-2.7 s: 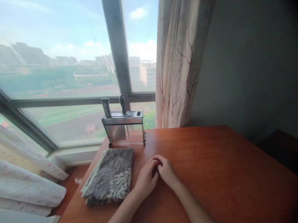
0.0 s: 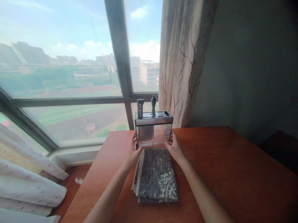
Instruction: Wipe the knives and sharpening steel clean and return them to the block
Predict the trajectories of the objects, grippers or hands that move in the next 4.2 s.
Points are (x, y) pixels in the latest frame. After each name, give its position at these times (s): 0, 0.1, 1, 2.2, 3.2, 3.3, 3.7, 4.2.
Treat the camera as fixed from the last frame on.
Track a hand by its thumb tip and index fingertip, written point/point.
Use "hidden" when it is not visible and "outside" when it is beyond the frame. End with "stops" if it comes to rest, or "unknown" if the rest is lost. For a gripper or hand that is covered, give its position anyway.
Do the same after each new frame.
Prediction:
gray patterned towel: (156, 176) (156, 176) (156, 176) (156, 176) (167, 170) (169, 171) (167, 172) (167, 168)
clear knife block with metal top: (154, 129) (160, 127) stops
black-handled cleaver: (145, 126) (145, 126) (150, 125) (151, 97) (148, 154) (152, 161) (155, 171) (157, 173)
left hand: (142, 144)/(136, 132) (140, 139)/(133, 128) (149, 111)/(149, 108) (150, 75)/(150, 79) (139, 122)/(138, 127) (141, 129)/(140, 134) (140, 138)/(140, 143) (140, 140)/(141, 145)

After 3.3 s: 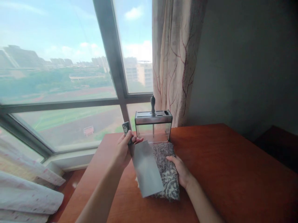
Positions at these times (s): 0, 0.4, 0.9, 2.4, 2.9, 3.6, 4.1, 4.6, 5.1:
gray patterned towel: (163, 171) (161, 173) (161, 168) (164, 186) (162, 185) (164, 191) (162, 187) (165, 194) (164, 187)
black-handled cleaver: (145, 163) (149, 172) (150, 174) (140, 177) (148, 189) (142, 182) (145, 188) (136, 178) (148, 190)
left hand: (133, 131)/(133, 136) (134, 140)/(134, 145) (134, 141)/(134, 146) (125, 137)/(127, 141) (138, 142)/(140, 148) (126, 140)/(129, 144) (133, 142)/(136, 146) (119, 140)/(122, 142) (136, 143)/(138, 149)
right hand: (168, 157)/(164, 154) (166, 159)/(159, 159) (172, 152)/(158, 154) (155, 174)/(150, 170) (155, 169)/(151, 164) (152, 180)/(149, 176) (151, 169)/(149, 167) (152, 185)/(149, 179) (153, 172)/(150, 169)

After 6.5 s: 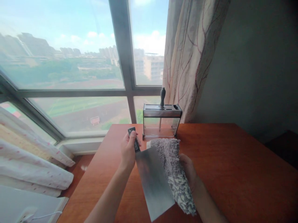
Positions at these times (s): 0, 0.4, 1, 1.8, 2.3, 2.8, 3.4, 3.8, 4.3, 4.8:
gray patterned towel: (174, 173) (173, 175) (170, 177) (166, 183) (166, 181) (166, 169) (187, 149) (178, 158) (178, 155) (187, 148)
black-handled cleaver: (151, 178) (151, 177) (150, 175) (144, 172) (140, 164) (137, 147) (156, 142) (153, 140) (153, 140) (160, 140)
left hand: (135, 132)/(138, 136) (131, 131)/(135, 135) (133, 131)/(136, 135) (131, 131)/(134, 135) (122, 130)/(125, 132) (107, 134)/(111, 133) (137, 137)/(141, 140) (131, 136)/(135, 139) (135, 138)/(138, 141) (138, 140)/(146, 142)

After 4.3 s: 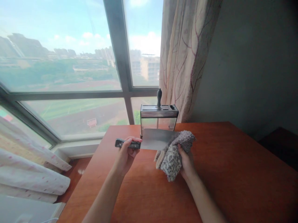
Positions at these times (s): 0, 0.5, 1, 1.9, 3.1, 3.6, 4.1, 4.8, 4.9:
gray patterned towel: (175, 155) (184, 147) (188, 145) hidden (181, 147) (184, 142) (173, 147) (184, 138) (170, 139)
black-handled cleaver: (151, 141) (157, 140) (156, 141) (154, 139) (176, 136) (170, 136) (173, 133) (157, 132) (156, 132)
left hand: (133, 139)/(135, 142) (136, 141)/(144, 143) (134, 141)/(141, 144) (133, 140)/(140, 142) (161, 153)/(162, 152) (153, 147)/(156, 149) (156, 148)/(157, 149) (137, 140)/(140, 141) (137, 141)/(142, 141)
right hand: (178, 145)/(176, 143) (185, 145)/(185, 143) (186, 148)/(188, 146) unknown

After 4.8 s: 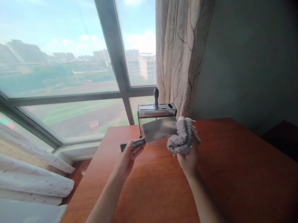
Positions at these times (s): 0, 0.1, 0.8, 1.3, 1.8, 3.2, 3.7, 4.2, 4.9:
gray patterned towel: (183, 137) (167, 138) (175, 138) (161, 146) (180, 140) (155, 152) (170, 138) (181, 143) (179, 146)
black-handled cleaver: (154, 132) (153, 132) (151, 133) (156, 129) (144, 137) (151, 130) (148, 135) (154, 131) (167, 135)
left hand: (134, 141)/(138, 142) (134, 142)/(139, 142) (130, 141)/(134, 142) (133, 142)/(137, 142) (122, 139)/(125, 141) (128, 141)/(132, 142) (125, 140)/(131, 140) (128, 141)/(134, 140) (143, 147)/(149, 144)
right hand: (176, 145)/(183, 131) (169, 150)/(169, 133) (172, 147)/(169, 132) (162, 155)/(154, 139) (179, 149)/(187, 136) (158, 161)/(145, 148) (173, 149)/(171, 133) (186, 143)/(184, 137) (183, 140)/(180, 137)

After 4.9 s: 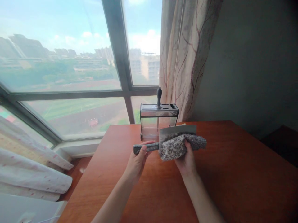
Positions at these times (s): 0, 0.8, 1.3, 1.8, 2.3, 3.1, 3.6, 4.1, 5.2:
gray patterned towel: (181, 146) (182, 148) (178, 149) (185, 142) (171, 147) (172, 139) (160, 151) (182, 143) (178, 151)
black-handled cleaver: (169, 135) (164, 136) (160, 138) (154, 138) (147, 141) (145, 137) (138, 139) (145, 136) (172, 138)
left hand: (146, 146)/(151, 143) (145, 149)/(141, 140) (144, 155)/(141, 147) (136, 146)/(134, 142) (124, 138)/(123, 140) (121, 137)/(121, 140) (126, 138)/(126, 140) (118, 136)/(119, 139) (157, 167)/(158, 157)
right hand: (184, 140)/(181, 137) (185, 139)/(182, 137) (183, 140)/(180, 137) (191, 139)/(188, 135) (166, 156)/(168, 141) (176, 148)/(177, 133) (161, 158)/(149, 147) (181, 145)/(187, 135) (184, 141)/(179, 139)

